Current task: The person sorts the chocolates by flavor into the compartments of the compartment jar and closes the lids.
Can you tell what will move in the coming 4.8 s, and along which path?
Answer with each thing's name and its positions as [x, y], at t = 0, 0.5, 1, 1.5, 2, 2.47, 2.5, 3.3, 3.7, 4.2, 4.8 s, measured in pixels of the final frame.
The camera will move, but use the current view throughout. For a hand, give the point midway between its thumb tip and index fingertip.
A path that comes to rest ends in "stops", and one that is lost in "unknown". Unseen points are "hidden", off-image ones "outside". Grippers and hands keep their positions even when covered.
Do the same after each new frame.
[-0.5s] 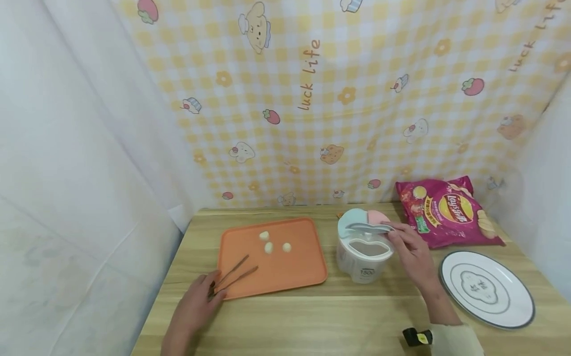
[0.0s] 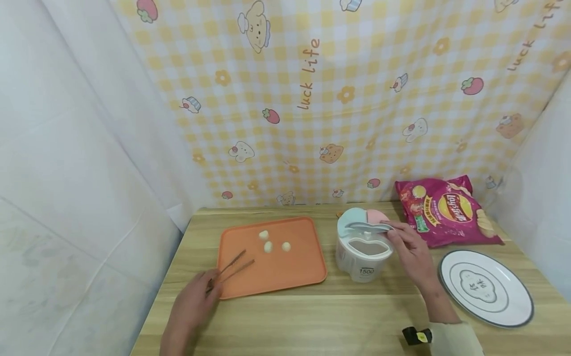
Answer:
metal tongs: [228, 273] [243, 249] [247, 244] [248, 244] [250, 242] [272, 243] [276, 243] [337, 251] [339, 253] [337, 254] [288, 261]
white chocolate piece: [263, 234] [263, 234] [263, 234] [263, 234] [266, 229] [294, 228] [298, 229] [363, 240] [366, 243] hidden hidden
left hand: [217, 281] [232, 257] [237, 253] [238, 256] [239, 253] [260, 253] [263, 254] [323, 260] [325, 262] [324, 263] [276, 271]

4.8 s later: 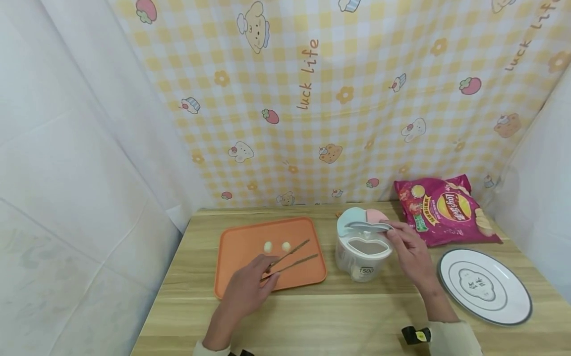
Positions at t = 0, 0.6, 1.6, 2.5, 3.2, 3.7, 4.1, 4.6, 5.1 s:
metal tongs: [288, 261] [253, 260] [253, 257] [260, 254] [314, 263] [334, 253] stops
white chocolate piece: [268, 247] [268, 247] [268, 245] [281, 237] [344, 249] [362, 241] [365, 243] hidden hidden
left hand: [276, 271] [242, 269] [240, 269] [249, 265] [304, 272] [320, 263] stops

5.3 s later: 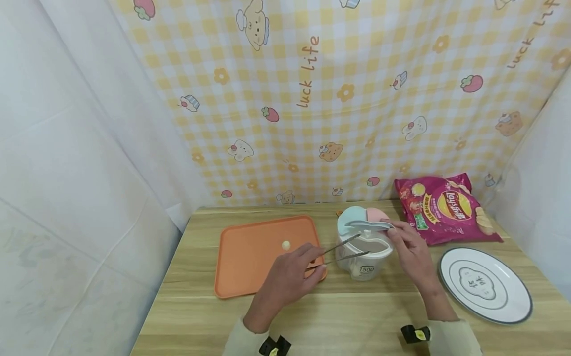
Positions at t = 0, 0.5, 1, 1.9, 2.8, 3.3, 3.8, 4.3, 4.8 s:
metal tongs: [336, 253] [301, 258] [272, 258] [269, 257] [268, 254] [266, 253] [278, 250] [293, 244] [296, 242]
white chocolate piece: [285, 244] [285, 244] [285, 244] [285, 244] [285, 243] [307, 233] stops
left hand: [323, 263] [293, 266] [262, 266] [258, 265] [256, 264] [254, 263] [266, 259] [280, 253] [285, 249]

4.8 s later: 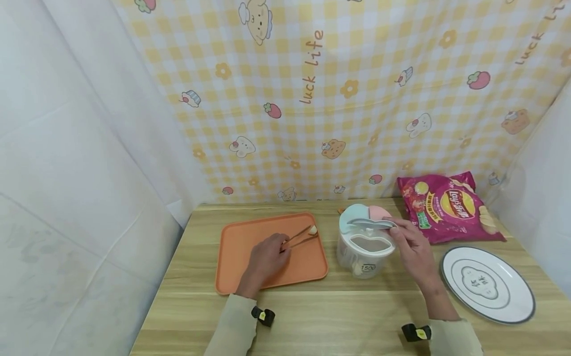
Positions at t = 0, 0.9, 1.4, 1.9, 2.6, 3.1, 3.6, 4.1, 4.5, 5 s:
metal tongs: [297, 239] [297, 240] [296, 241] [305, 243] [339, 246] [342, 247] [342, 246] [324, 253] [287, 259] [258, 267]
white chocolate piece: [312, 230] [314, 232] [315, 231] [332, 231] [365, 242] [368, 243] hidden hidden hidden hidden
left hand: [286, 246] [287, 247] [287, 248] [294, 251] [323, 254] [327, 253] [327, 253] [313, 259] [275, 267] [245, 276]

